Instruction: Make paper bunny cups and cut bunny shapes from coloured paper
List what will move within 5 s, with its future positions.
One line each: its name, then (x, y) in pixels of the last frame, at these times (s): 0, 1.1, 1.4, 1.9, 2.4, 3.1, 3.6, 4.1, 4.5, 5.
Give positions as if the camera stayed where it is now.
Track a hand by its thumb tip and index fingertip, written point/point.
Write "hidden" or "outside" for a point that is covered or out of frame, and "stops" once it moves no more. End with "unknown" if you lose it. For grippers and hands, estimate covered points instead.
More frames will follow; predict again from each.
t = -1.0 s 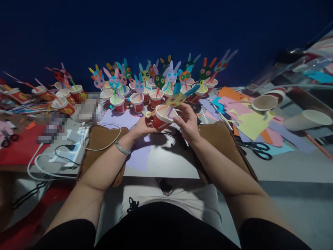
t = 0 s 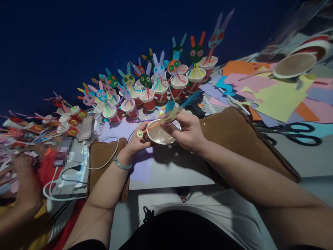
red paper cup with yellow-faced, blue-eared bunny: (161, 132) (147, 116) (143, 115) (143, 115) (142, 115) (145, 118) (145, 118) (148, 117) (142, 126) (142, 129)
left hand: (159, 146)/(155, 126) (153, 132)/(149, 118) (149, 127)/(147, 114) (149, 125)/(149, 120) (145, 122)/(149, 122) (154, 130)/(153, 120) (153, 130)/(150, 121) (125, 122)/(135, 110) (125, 119)/(126, 113) (126, 118)/(129, 116)
right hand: (158, 126)/(160, 126) (171, 105)/(170, 106) (151, 133)/(155, 128) (151, 131)/(157, 130) (151, 130)/(154, 129) (151, 129)/(156, 130) (151, 129)/(157, 131) (151, 129)/(157, 129) (150, 133)/(157, 133) (149, 136)/(156, 136)

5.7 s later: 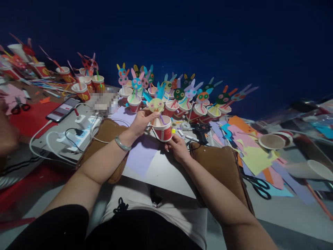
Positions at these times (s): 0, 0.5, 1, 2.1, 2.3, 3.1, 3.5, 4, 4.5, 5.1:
red paper cup with yellow-faced, blue-eared bunny: (162, 128) (163, 128) (163, 129) (166, 128) (169, 126) (168, 126) (164, 127) stops
left hand: (162, 113)/(160, 112) (164, 117)/(161, 115) (165, 118)/(161, 115) (165, 116)/(162, 113) (163, 116)/(160, 110) (170, 126)/(165, 114) (161, 111)/(160, 113) (161, 110)/(157, 113) (157, 107)/(155, 109) (159, 108)/(156, 111)

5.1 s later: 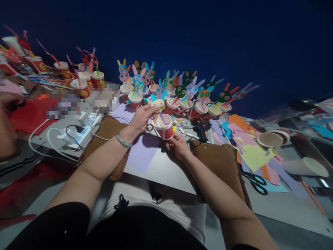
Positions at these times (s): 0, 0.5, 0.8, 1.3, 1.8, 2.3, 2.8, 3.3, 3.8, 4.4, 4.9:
left hand: (161, 105)/(158, 108) (159, 102)/(157, 107) (160, 104)/(156, 107) (161, 105)/(156, 109) (153, 97)/(156, 103) (159, 103)/(155, 108) stops

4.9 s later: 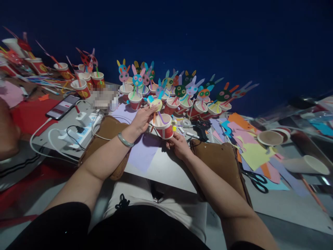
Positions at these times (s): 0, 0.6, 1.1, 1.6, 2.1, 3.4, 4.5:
left hand: (160, 104)/(157, 107) (159, 104)/(157, 106) (161, 105)/(157, 108) (151, 96)/(154, 102) (160, 104)/(157, 107) (166, 116)/(161, 112) (169, 129)/(169, 112)

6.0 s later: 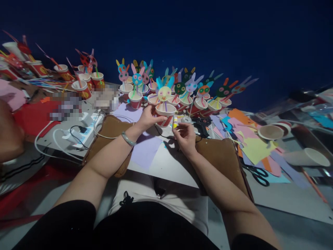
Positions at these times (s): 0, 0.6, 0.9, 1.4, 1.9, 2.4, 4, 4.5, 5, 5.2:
red paper cup with yellow-faced, blue-eared bunny: (165, 115) (175, 126) (209, 115) (251, 112) (239, 108) (235, 108) (262, 105) (190, 132) (173, 131) (171, 130)
left hand: (169, 119)/(162, 106) (172, 131)/(170, 113) (164, 109)/(163, 105) (171, 119)/(168, 121) (170, 122)/(166, 125) (170, 121)/(165, 126) (170, 121)/(166, 125) (174, 137)/(177, 121) (175, 136)/(173, 126) (175, 136)/(173, 124)
right hand: (171, 130)/(178, 124) (177, 133)/(177, 133) (215, 123)/(214, 123) (256, 112)/(257, 113) (242, 107)/(244, 108) (240, 107)/(242, 106) (272, 111)/(272, 113) (201, 134)/(202, 135) (202, 118)/(202, 112) (232, 106)/(231, 102)

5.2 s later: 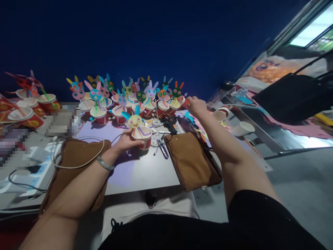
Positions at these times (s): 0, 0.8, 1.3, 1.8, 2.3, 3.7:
left hand: (146, 143)/(143, 131) (146, 143)/(144, 133) (146, 143)/(144, 132) (146, 142)/(144, 132) (144, 137)/(141, 125) (144, 141)/(141, 122)
right hand: (187, 103)/(186, 99) (188, 100)/(189, 100) (186, 102)/(191, 95) (184, 118)/(183, 118) (192, 123)/(189, 123) (152, 135)/(152, 137)

